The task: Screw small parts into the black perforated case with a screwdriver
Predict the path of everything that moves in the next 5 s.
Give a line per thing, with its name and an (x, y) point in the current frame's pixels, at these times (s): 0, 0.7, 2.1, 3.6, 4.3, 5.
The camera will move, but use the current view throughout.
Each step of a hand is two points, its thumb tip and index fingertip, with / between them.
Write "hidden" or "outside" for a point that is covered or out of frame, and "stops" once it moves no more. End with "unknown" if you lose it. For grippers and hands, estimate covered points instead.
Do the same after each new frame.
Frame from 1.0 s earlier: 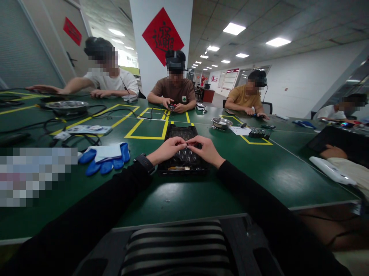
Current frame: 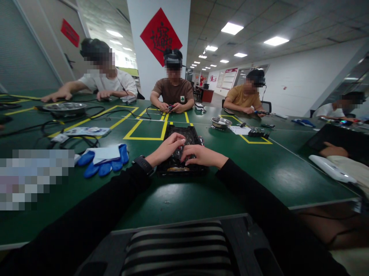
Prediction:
red and black screwdriver: (202, 143) (202, 143) (201, 133) (199, 132) (201, 131) (212, 131)
left hand: (185, 140)/(186, 139) (185, 139)/(187, 140) (190, 154)/(190, 156) (190, 157)/(189, 159) (190, 152)/(191, 153) (182, 142)/(184, 140)
right hand: (187, 165)/(182, 164) (187, 165)/(182, 164) (205, 129)/(197, 128) (201, 133)/(194, 133) (204, 130)/(198, 130) (205, 134)/(205, 133)

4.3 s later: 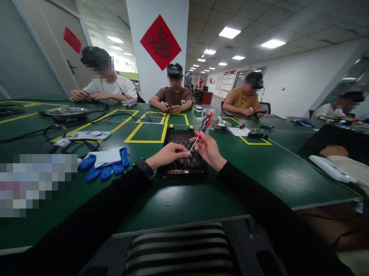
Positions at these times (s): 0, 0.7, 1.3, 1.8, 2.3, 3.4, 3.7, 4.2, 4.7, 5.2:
red and black screwdriver: (199, 134) (211, 134) (207, 140) (207, 147) (206, 151) hidden hidden hidden hidden (200, 145)
left hand: (190, 154)/(190, 155) (181, 145)/(184, 143) (185, 149)/(185, 150) (184, 148)/(182, 151) (184, 148)/(183, 151) (186, 151)/(186, 153) (183, 149)/(185, 147) (186, 152)/(188, 154) (189, 152)/(187, 154) (184, 150)/(187, 148)
right hand: (203, 133)/(197, 132) (204, 136)/(204, 136) (208, 137)/(208, 138) (207, 148)/(203, 144) (206, 150)/(199, 150) (191, 153)/(188, 151) (191, 164)/(188, 163) (190, 153)/(187, 151) (188, 151)/(189, 152) (191, 157)/(191, 159)

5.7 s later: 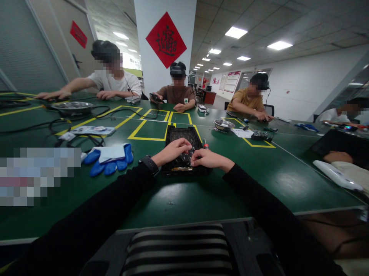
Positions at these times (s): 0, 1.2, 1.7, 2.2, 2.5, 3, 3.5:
red and black screwdriver: (206, 146) (206, 146) (209, 151) (224, 132) (213, 136) (207, 136) (217, 136)
left hand: (191, 147)/(191, 147) (192, 147)/(192, 148) (191, 145)/(191, 148) (190, 143)/(188, 145) (193, 147)/(191, 151) (196, 158)/(193, 160) (196, 156)/(193, 158)
right hand: (193, 165)/(192, 166) (190, 164)/(192, 164) (211, 151)/(203, 150) (218, 135)/(217, 130) (216, 133)/(213, 133) (210, 135)/(202, 134) (217, 134)/(211, 139)

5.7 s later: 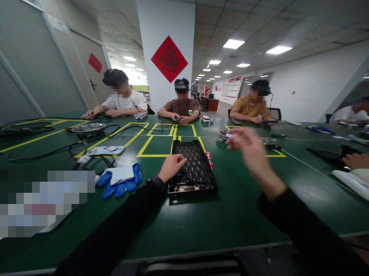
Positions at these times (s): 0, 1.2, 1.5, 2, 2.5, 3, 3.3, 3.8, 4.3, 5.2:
left hand: (186, 159)/(183, 164) (190, 155)/(190, 157) (201, 170)/(200, 171) (198, 173)/(196, 174) (200, 177)/(199, 178) stops

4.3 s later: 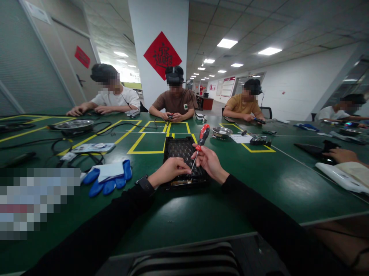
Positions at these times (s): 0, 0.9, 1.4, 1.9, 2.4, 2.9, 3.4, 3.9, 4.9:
red and black screwdriver: (198, 148) (201, 148) (200, 149) (200, 148) (199, 148) (197, 149) (202, 147) (185, 161) (160, 155)
left hand: (192, 173)/(191, 172) (192, 173)/(192, 173) (191, 173)/(191, 173) (192, 173)/(192, 173) (192, 173)/(191, 173) (191, 173)/(191, 173) (190, 167)/(190, 170) (181, 148)/(191, 156) (162, 149)/(155, 158)
right hand: (202, 146)/(195, 146) (201, 148)/(198, 149) (200, 148)/(199, 149) (201, 148)/(200, 148) (201, 148)/(200, 149) (202, 148)/(195, 146) (205, 145)/(203, 147) (190, 157)/(184, 167) (199, 155)/(201, 157)

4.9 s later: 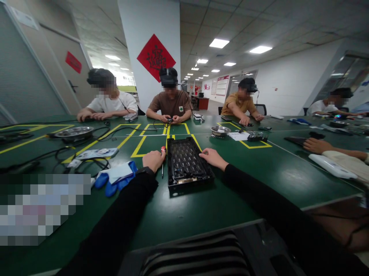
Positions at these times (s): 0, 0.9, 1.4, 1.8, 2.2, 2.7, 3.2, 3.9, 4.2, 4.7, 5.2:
black perforated case: (187, 161) (218, 164) (248, 160) (249, 156) stops
left hand: (165, 151)/(158, 160) (165, 154)/(159, 161) (170, 156)/(164, 163) stops
right hand: (200, 155)/(203, 157) (232, 159)/(235, 165) (260, 156)/(262, 160) (262, 153)/(262, 156) (264, 148)/(264, 148) (262, 172)/(260, 172) (261, 171)/(259, 170) (264, 163)/(262, 159) (272, 169)/(271, 168) (268, 149)/(269, 145) (268, 166)/(268, 166)

